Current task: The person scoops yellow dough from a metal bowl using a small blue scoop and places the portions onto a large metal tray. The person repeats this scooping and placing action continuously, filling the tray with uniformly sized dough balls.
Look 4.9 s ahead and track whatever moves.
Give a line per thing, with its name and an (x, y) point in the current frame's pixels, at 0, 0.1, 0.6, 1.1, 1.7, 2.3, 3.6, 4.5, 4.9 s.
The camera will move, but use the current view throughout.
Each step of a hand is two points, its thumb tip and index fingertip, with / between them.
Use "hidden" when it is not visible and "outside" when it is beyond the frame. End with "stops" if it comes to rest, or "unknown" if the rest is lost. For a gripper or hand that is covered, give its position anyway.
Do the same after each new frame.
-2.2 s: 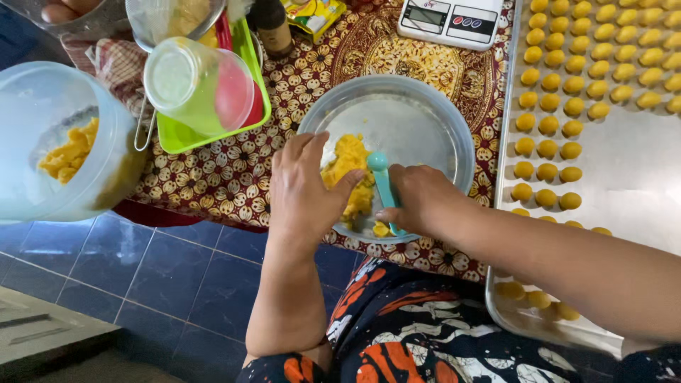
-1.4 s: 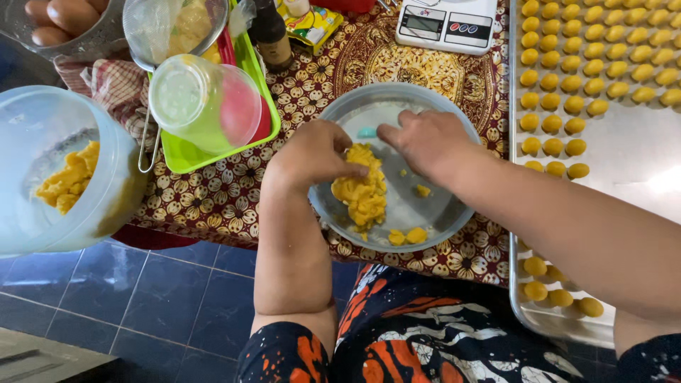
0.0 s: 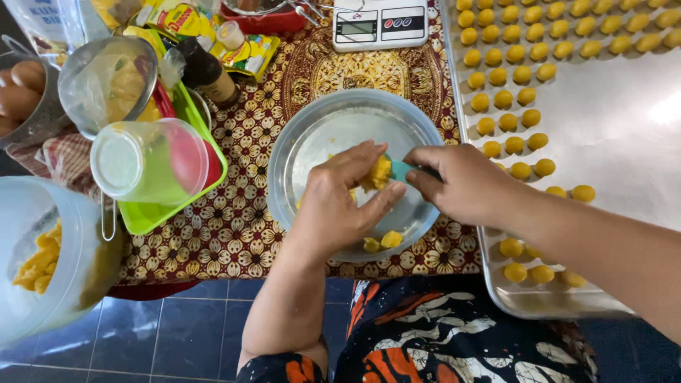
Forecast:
small blue scoop: (402, 170) (414, 177) (426, 192) (433, 188) (434, 190) (433, 192) (439, 193) (441, 189) (467, 146)
yellow dough ball: (378, 172) (392, 178) (397, 191) (402, 186) (406, 186) (404, 186) (409, 191) (413, 180) (400, 144)
left hand: (400, 191)/(389, 150) (416, 182)/(410, 160) (390, 168)/(402, 160) (445, 184)/(399, 146) (435, 187)/(424, 165) (420, 192)/(413, 175) (394, 200)/(393, 175) (431, 187)/(433, 174) (407, 150)/(413, 133)
right hand: (406, 176)/(411, 188) (420, 189)/(420, 190) (439, 195)/(436, 202) (440, 199)/(436, 200) (443, 199)/(434, 192) (444, 198)/(434, 203) (451, 192)/(445, 199) (458, 186)/(445, 190) (479, 156)/(488, 164)

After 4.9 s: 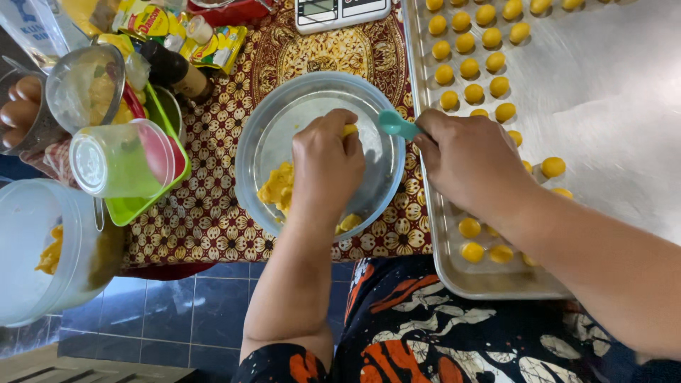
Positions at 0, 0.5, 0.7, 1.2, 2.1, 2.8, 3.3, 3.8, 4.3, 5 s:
small blue scoop: (406, 129) (389, 156) (366, 160) (329, 176) (356, 186) (354, 186) (351, 189) (351, 191) (347, 193) (363, 182)
lump of yellow dough: (280, 187) (307, 185) (306, 182) (298, 183) (277, 186) stops
yellow dough ball: (349, 131) (379, 126) stops
yellow dough ball: hidden hidden hidden hidden (345, 184) (335, 183) (339, 186) (334, 184) (331, 188) (346, 181)
left hand: (348, 137)/(353, 119) (308, 191)/(299, 172) (317, 197)/(305, 183) (316, 197)/(311, 190) (336, 177)/(327, 164) (329, 188)/(325, 161) (334, 179)/(324, 170) (341, 191)/(324, 180) (321, 188)/(318, 191) (327, 179)/(325, 155)
right hand: (417, 139)/(431, 146) (405, 163)/(410, 170) (392, 158)/(387, 168) (341, 175)/(338, 178) (362, 186)/(360, 191) (363, 192)/(360, 191) (360, 191)/(356, 196) (358, 188)/(355, 199) (358, 186)/(351, 200) (373, 180)/(363, 187)

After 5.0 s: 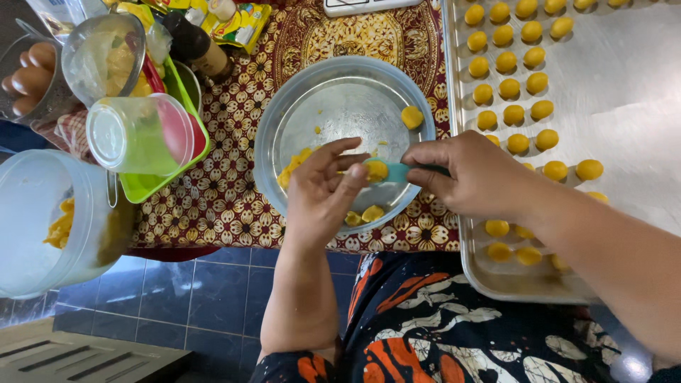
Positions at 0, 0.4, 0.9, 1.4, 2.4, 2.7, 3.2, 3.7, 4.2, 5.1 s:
small blue scoop: (397, 172) (403, 170) (413, 149) (437, 118) (392, 164) (398, 165) (403, 161) (403, 164) (402, 161) (404, 169)
yellow dough ball: (376, 170) (378, 170) (384, 144) (390, 110) stops
yellow dough ball: hidden hidden hidden hidden (370, 163) (378, 153) (381, 153) (384, 161) (381, 156) (378, 167)
left hand: (364, 166)/(359, 141) (362, 150)/(389, 148) (394, 145)/(404, 129) (382, 121)/(389, 92) (374, 175)/(368, 144) (386, 171)/(381, 147) (381, 155)/(376, 134) (396, 164)/(387, 120) (385, 164)/(383, 148) (354, 176)/(361, 162)
right hand: (408, 171)/(396, 178) (418, 165)/(409, 177) (424, 145)/(416, 146) (463, 131)/(468, 142) (402, 172)/(418, 180) (407, 169)/(423, 185) (418, 160)/(421, 177) (418, 158)/(422, 176) (421, 155)/(419, 178) (414, 163)/(413, 185)

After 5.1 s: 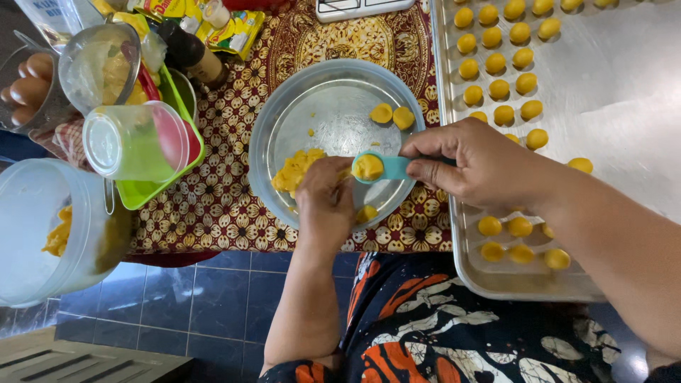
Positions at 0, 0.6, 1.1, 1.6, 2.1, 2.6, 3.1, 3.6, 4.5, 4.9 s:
small blue scoop: (394, 168) (400, 174) (401, 171) (402, 169) (404, 181) (406, 152) (429, 122) (398, 172) (399, 170) (395, 175)
yellow dough ball: (368, 167) (375, 174) (378, 173) (378, 171) (380, 182) (382, 148) (406, 140) stops
yellow dough ball: hidden hidden hidden hidden hidden hidden hidden (356, 184) (375, 171) (371, 171)
left hand: (347, 177)/(354, 162) (382, 172)/(379, 160) (373, 167)/(377, 150) (345, 171)/(361, 162) (398, 186)/(393, 169) (385, 152)/(381, 136) (360, 161)/(379, 112) (348, 199)/(354, 184) (388, 194)/(366, 154) (380, 178)/(372, 153)
right hand: (403, 162)/(403, 184) (408, 169)/(399, 179) (409, 167)/(407, 179) (413, 165)/(414, 179) (415, 179)/(411, 189) (431, 156)/(418, 151) (452, 132)/(460, 141) (417, 175)/(416, 179) (418, 166)/(416, 179) (411, 167)/(413, 188)

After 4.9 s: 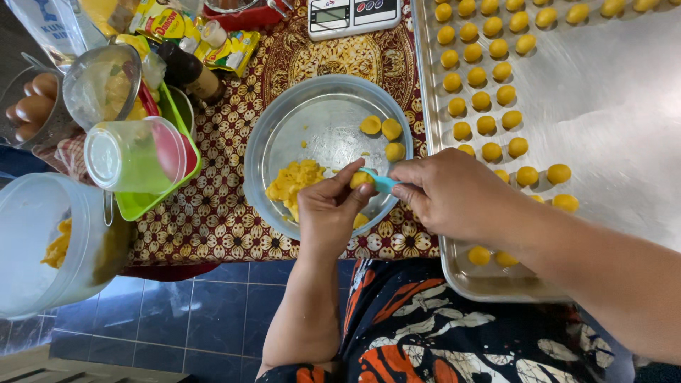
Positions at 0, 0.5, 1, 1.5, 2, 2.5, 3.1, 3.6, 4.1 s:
yellow dough ball: (361, 181) (368, 181) (361, 170) (353, 170) (352, 176) (358, 185) (371, 194) stops
left hand: (370, 187)/(363, 164) (364, 170)/(366, 160) (377, 177)/(353, 154) (361, 193)/(320, 154) (337, 179)/(335, 167) (338, 186)/(335, 174) (353, 191)/(358, 167) (386, 198)/(383, 177) (379, 196)/(380, 177)
right hand: (398, 176)/(401, 196) (401, 172)/(402, 192) (396, 165)/(389, 183) (389, 166)/(385, 180) (386, 178)/(385, 193) (385, 180)/(386, 198) (398, 182)/(393, 197) (408, 182)/(399, 188) (409, 185)/(401, 191)

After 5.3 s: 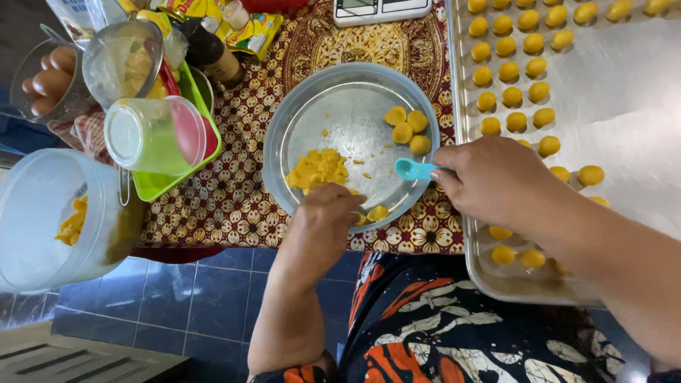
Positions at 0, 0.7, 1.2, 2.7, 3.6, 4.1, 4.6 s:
small blue scoop: (419, 170) (425, 168) (425, 171) (411, 180) (415, 171) (406, 169) (405, 176)
yellow dough ball: hidden hidden (354, 184) (388, 176) (392, 171) (385, 164) (383, 170)
left hand: (357, 214)/(366, 203) (355, 223)/(377, 212) (338, 187)/(351, 180) (390, 176)/(384, 152) (407, 175)/(381, 143) (386, 175)/(379, 145) (387, 176)/(374, 164)
right hand: (442, 178)/(444, 177) (445, 172)/(447, 178) (443, 173)/(441, 179) (425, 177)/(425, 195) (427, 171)/(436, 189) (421, 165)/(421, 181) (418, 172)/(416, 188)

